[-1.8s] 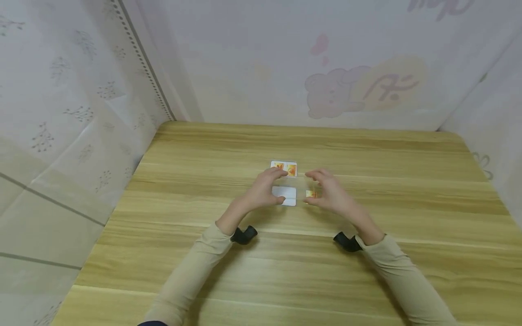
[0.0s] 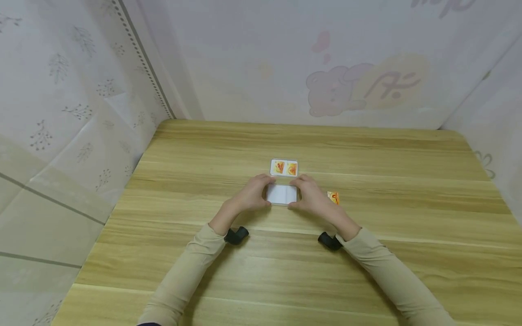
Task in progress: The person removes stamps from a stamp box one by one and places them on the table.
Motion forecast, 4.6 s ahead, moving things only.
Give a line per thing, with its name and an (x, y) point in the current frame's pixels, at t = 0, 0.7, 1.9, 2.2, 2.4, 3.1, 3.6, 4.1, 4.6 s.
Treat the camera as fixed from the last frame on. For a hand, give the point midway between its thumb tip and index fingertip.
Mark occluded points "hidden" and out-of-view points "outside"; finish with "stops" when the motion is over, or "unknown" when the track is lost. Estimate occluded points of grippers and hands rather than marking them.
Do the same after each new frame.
left hand: (267, 194) (266, 193) (265, 193) (265, 193) (266, 193) (267, 194) (267, 192) (265, 183) (263, 166)
right hand: (283, 197) (285, 198) (283, 196) (283, 197) (283, 197) (284, 198) (284, 198) (285, 187) (287, 169)

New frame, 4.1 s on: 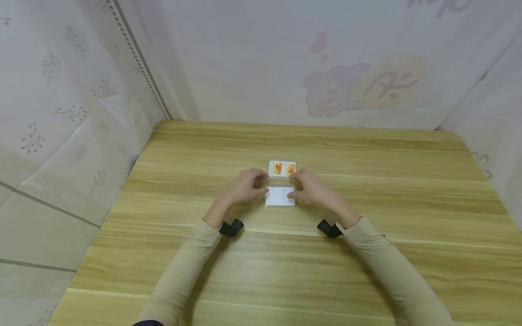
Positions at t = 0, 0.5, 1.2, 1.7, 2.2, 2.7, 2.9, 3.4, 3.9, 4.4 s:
clear plastic lid: (282, 168) (282, 168) (282, 168) (282, 168) (282, 168) (282, 167) (282, 166) (289, 167) (300, 166) (310, 167)
left hand: (262, 185) (260, 167) (265, 168) stops
right hand: (283, 188) (284, 170) (282, 169) (281, 170) (281, 170) (282, 169) (284, 168) (291, 167) (301, 168) (311, 169)

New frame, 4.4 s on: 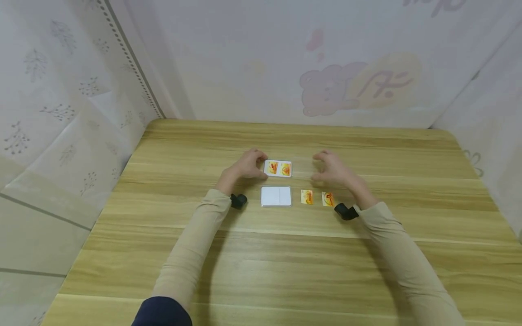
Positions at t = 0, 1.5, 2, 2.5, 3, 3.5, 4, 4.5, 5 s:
clear plastic lid: (306, 167) (335, 170) (347, 171) (354, 174) stops
right hand: (307, 168) (337, 172) (349, 172) (357, 175) (356, 176) (351, 172) (333, 167) (313, 165) (297, 164)

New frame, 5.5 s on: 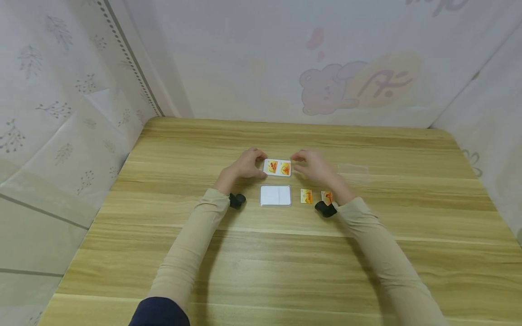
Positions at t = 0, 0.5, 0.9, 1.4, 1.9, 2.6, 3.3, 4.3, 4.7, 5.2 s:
yellow and red stamp: (285, 168) (285, 168) (285, 168) (285, 168) (285, 168) (285, 167) (293, 166) (307, 165) (312, 166) (318, 167)
right hand: (286, 164) (280, 163) (279, 166) (279, 166) (279, 166) (283, 162) (290, 160) (304, 159) (309, 159) (315, 161)

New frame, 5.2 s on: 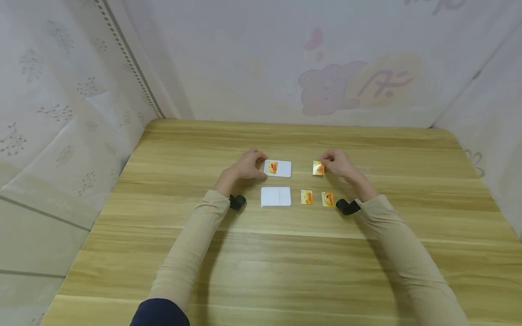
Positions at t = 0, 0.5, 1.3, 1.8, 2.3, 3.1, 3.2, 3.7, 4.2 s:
right hand: (316, 161) (322, 163) (323, 167) (323, 166) (311, 162) (291, 160) (289, 160) (280, 161) (274, 162)

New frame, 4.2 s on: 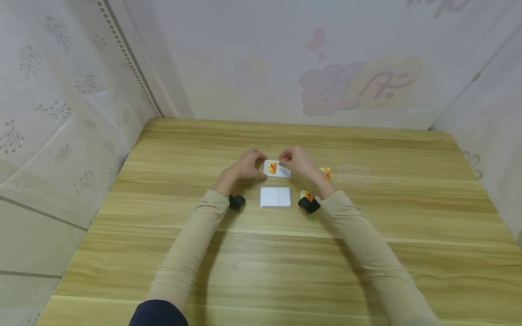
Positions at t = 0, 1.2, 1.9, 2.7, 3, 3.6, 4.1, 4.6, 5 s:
yellow and red stamp: (272, 168) (272, 168) (271, 168) (272, 167) (274, 166) (279, 166) (285, 166) (294, 166) (300, 166)
right hand: (274, 162) (268, 165) (268, 164) (268, 162) (270, 160) (276, 160) (282, 161) (291, 160) (298, 161)

